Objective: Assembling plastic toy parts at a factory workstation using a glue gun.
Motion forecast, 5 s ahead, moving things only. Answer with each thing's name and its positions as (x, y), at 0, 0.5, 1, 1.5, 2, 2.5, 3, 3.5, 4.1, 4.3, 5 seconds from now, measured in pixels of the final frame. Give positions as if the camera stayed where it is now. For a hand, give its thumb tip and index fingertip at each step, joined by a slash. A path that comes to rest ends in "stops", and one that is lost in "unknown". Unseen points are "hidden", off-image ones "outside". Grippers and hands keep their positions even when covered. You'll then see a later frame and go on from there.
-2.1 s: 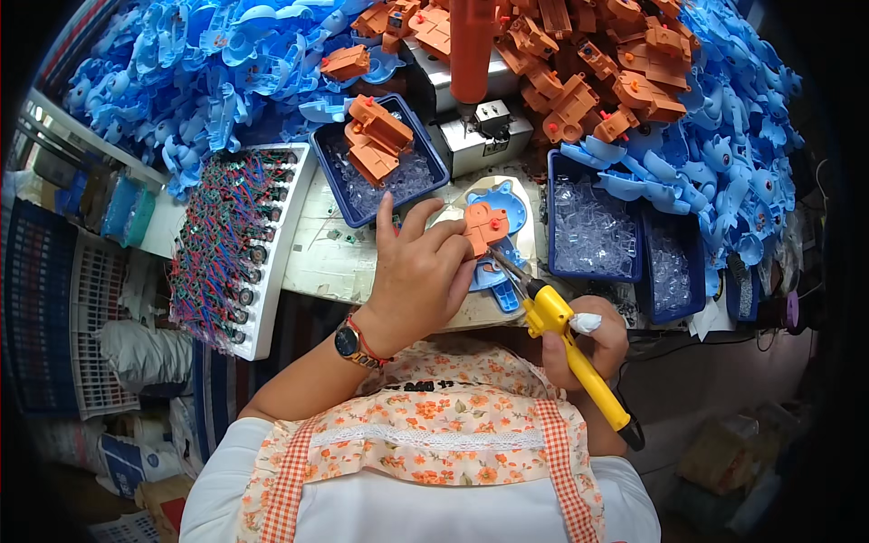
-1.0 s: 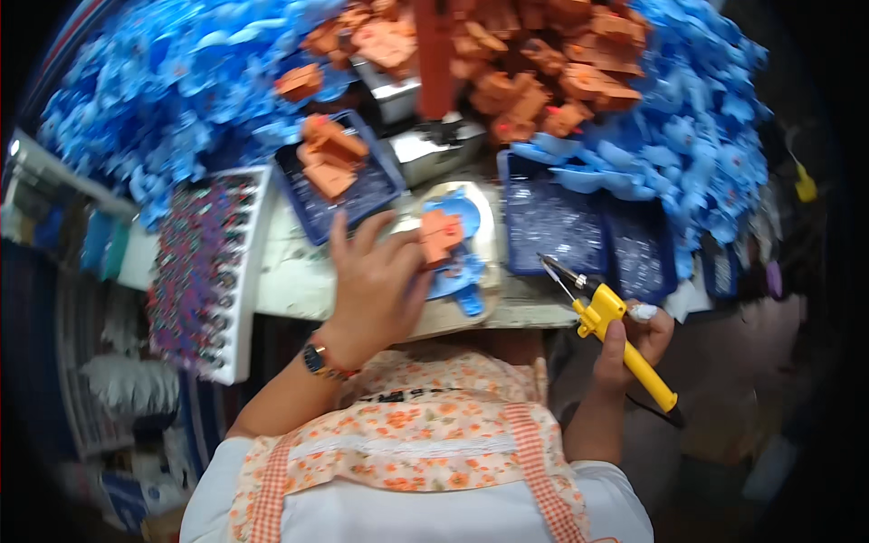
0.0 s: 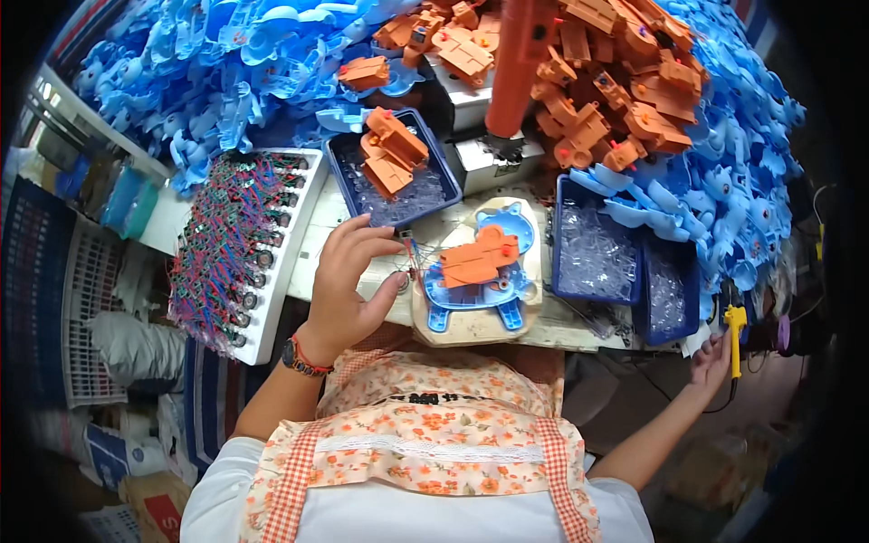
orange plastic gearbox: (478, 258) (471, 264) (463, 280) (472, 330) stops
small round speaker with wires: (411, 271) (394, 280) (395, 285) (356, 250) (377, 237) (379, 241) (387, 232) (400, 235) (414, 245) (415, 244) (415, 236)
left hand: (398, 277)/(396, 249) (387, 292)/(386, 275) (366, 262)/(450, 307) (412, 270)/(427, 237) (440, 264)/(442, 226) (435, 260)/(441, 226) (455, 268)/(451, 218) (460, 272)/(452, 203) (450, 267)/(444, 261) (453, 267)/(446, 258) (452, 260)/(448, 252)
right hand: (729, 333)/(721, 335) (509, 261)/(482, 225) (507, 305)/(475, 240) (507, 348)/(487, 311) (491, 267)/(494, 234) (486, 271)/(492, 264) (483, 284)/(479, 277) (484, 278)/(481, 268) (480, 278)/(477, 273) (487, 279)/(480, 272) (480, 281)/(478, 276)

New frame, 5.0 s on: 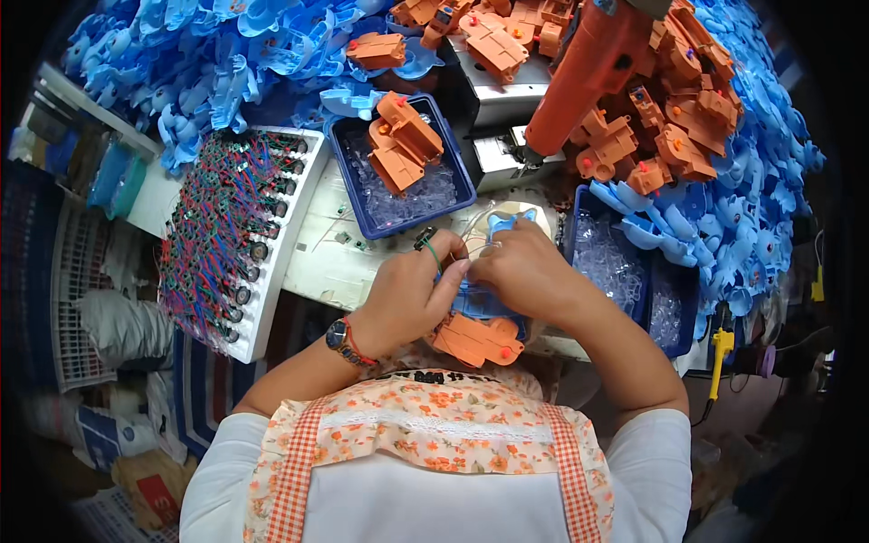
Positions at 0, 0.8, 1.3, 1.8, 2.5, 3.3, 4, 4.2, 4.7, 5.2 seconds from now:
orange plastic gearbox: (478, 341) (481, 299) (482, 295) (485, 291) (481, 295) (493, 293) (496, 291) stops
small round speaker with wires: (425, 238) (427, 202) (412, 214) (416, 239) (453, 246) (458, 239) (502, 250) (514, 253) (541, 260) (521, 246)
left hand: (464, 267)/(459, 257) (468, 228)/(464, 227) (464, 259)/(457, 230) (469, 324)/(473, 242) (451, 278)/(451, 257) (458, 286)/(475, 261) (470, 295)/(480, 282) (471, 298)/(482, 284) (470, 294)/(483, 282) (474, 290)/(484, 280)
right hand: (487, 285)/(484, 279) (504, 325)/(490, 302) (509, 317)/(488, 301) (521, 315)/(522, 288) (479, 259)/(465, 239) (513, 272)/(515, 249) (520, 263)/(523, 253) (527, 266)/(528, 254) (530, 266)/(528, 256) (522, 258)/(523, 244)

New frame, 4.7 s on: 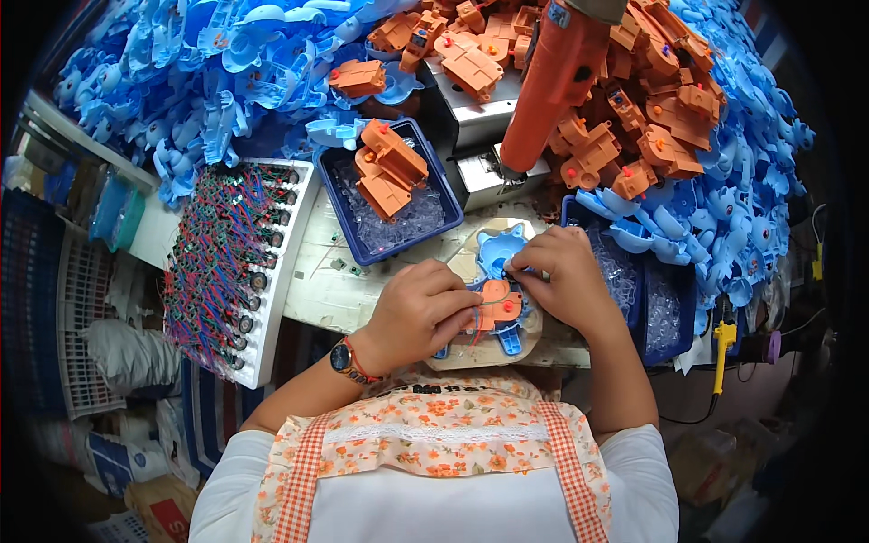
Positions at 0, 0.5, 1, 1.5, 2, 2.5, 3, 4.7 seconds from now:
orange plastic gearbox: (489, 307) (489, 307) (464, 316) (464, 316) (464, 316) (464, 316) (464, 316) (453, 321)
small round speaker with wires: (532, 273) (511, 261) (503, 265) stops
left hand: (464, 312)/(476, 299) (467, 307)/(476, 298) (466, 271)/(461, 265) (423, 303)/(429, 271) (419, 296)/(416, 291) (425, 312)/(425, 290) (419, 311)/(416, 294) (435, 316)/(412, 310)
right hand: (522, 279)/(519, 270) (514, 272)/(514, 258) (518, 286)/(504, 275) (531, 274)/(518, 262) (449, 299)/(446, 264) (453, 293)/(449, 284) (464, 304)/(450, 301) (455, 317)/(444, 311)

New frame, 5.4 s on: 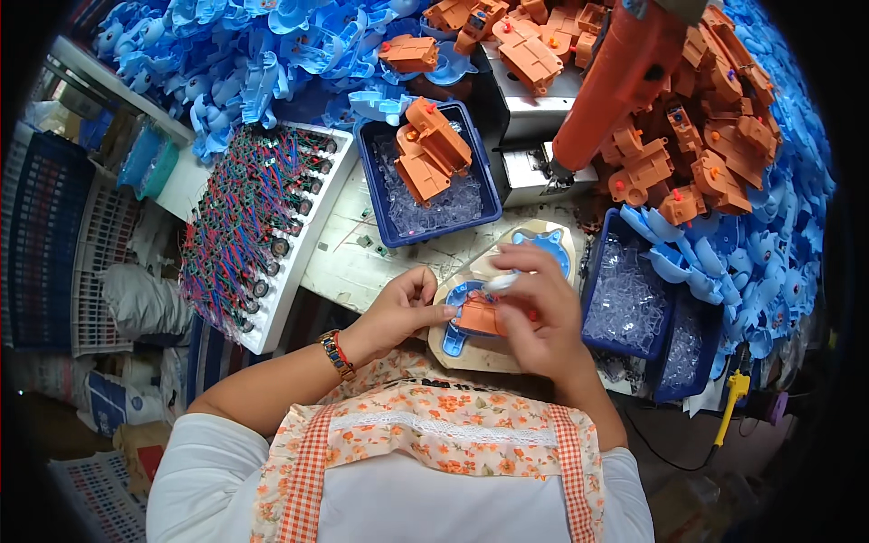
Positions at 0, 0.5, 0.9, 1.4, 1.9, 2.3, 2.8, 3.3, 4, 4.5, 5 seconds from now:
orange plastic gearbox: (487, 315) (494, 315) (491, 312) (502, 307) (499, 307) (496, 308) (508, 306) (510, 307) stops
left hand: (457, 311)/(426, 301) (480, 308)/(488, 292) (487, 272)/(494, 256) (481, 296)/(502, 278) (476, 286)/(493, 261) (478, 286)/(489, 257) (476, 310)/(495, 295) (475, 324)/(494, 313) (500, 338)/(513, 320) (499, 339)/(512, 329) (495, 345)/(515, 334)
right hand: (504, 306)/(500, 292) (510, 333)/(518, 309) (496, 329)/(511, 305) (495, 336)/(507, 311) (487, 339)/(507, 316) (479, 338)/(504, 301) (495, 334)/(511, 315) (490, 375)/(485, 378) (550, 348)/(554, 348) (551, 318)/(561, 316) (554, 333)/(557, 326)

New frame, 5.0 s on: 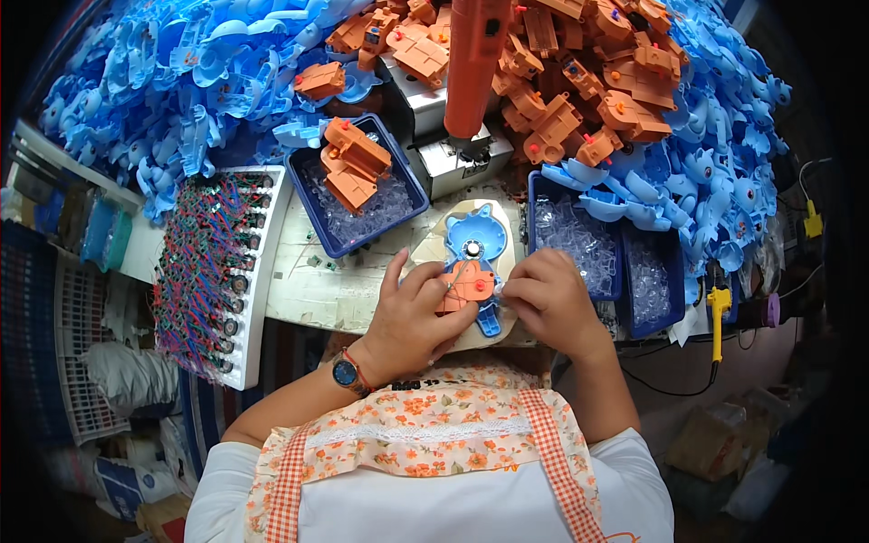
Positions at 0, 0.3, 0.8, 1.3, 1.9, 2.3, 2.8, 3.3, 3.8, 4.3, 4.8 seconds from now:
small clear plastic piece: hidden hidden hidden hidden hidden hidden hidden hidden hidden (666, 270) (506, 296)
left hand: (459, 327)/(473, 311) (461, 327)/(475, 315) (462, 327)/(474, 312) (462, 329)/(474, 312) (462, 331)/(475, 315) (465, 331)/(475, 315) (463, 331)/(473, 315) (436, 327)/(460, 307) (426, 322)/(450, 299) (429, 320)/(453, 298) (438, 323)/(460, 301)
right hand: (511, 301)/(511, 293) (515, 295)/(519, 286) (508, 290)/(510, 287) (504, 297)/(511, 290) (507, 298)/(512, 291) (511, 296)/(514, 291) (505, 303)/(513, 298) (543, 307)/(561, 280) (643, 287)/(651, 266) (660, 275)/(675, 259) (514, 309)/(521, 303)

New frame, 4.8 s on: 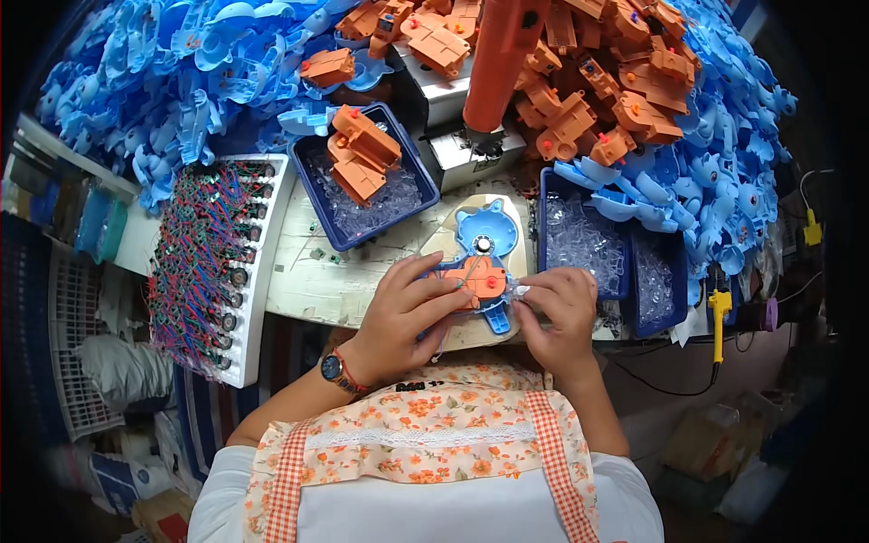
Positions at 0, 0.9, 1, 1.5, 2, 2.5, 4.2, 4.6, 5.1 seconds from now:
orange plastic gearbox: (475, 280) (476, 280) (476, 281) (476, 281) (469, 282) (470, 282) (445, 283) hidden hidden
blue toy shell half: hidden hidden hidden hidden hidden (730, 56) (415, 254) stops
left hand: (445, 319)/(469, 297) (444, 319)/(469, 299) (444, 318)/(470, 298) (445, 319)/(470, 298) (413, 318)/(457, 291) (432, 299)/(454, 275) (409, 294)/(407, 263) (422, 297)/(415, 267) (421, 302)/(416, 269)
right hand: (522, 305)/(530, 300) (526, 306)/(525, 291) (524, 305)/(524, 287) (519, 306)/(521, 298) (636, 191)/(647, 177) (727, 75)/(726, 63) (456, 314)/(452, 304) (445, 302)/(441, 296) (437, 302)/(431, 297)

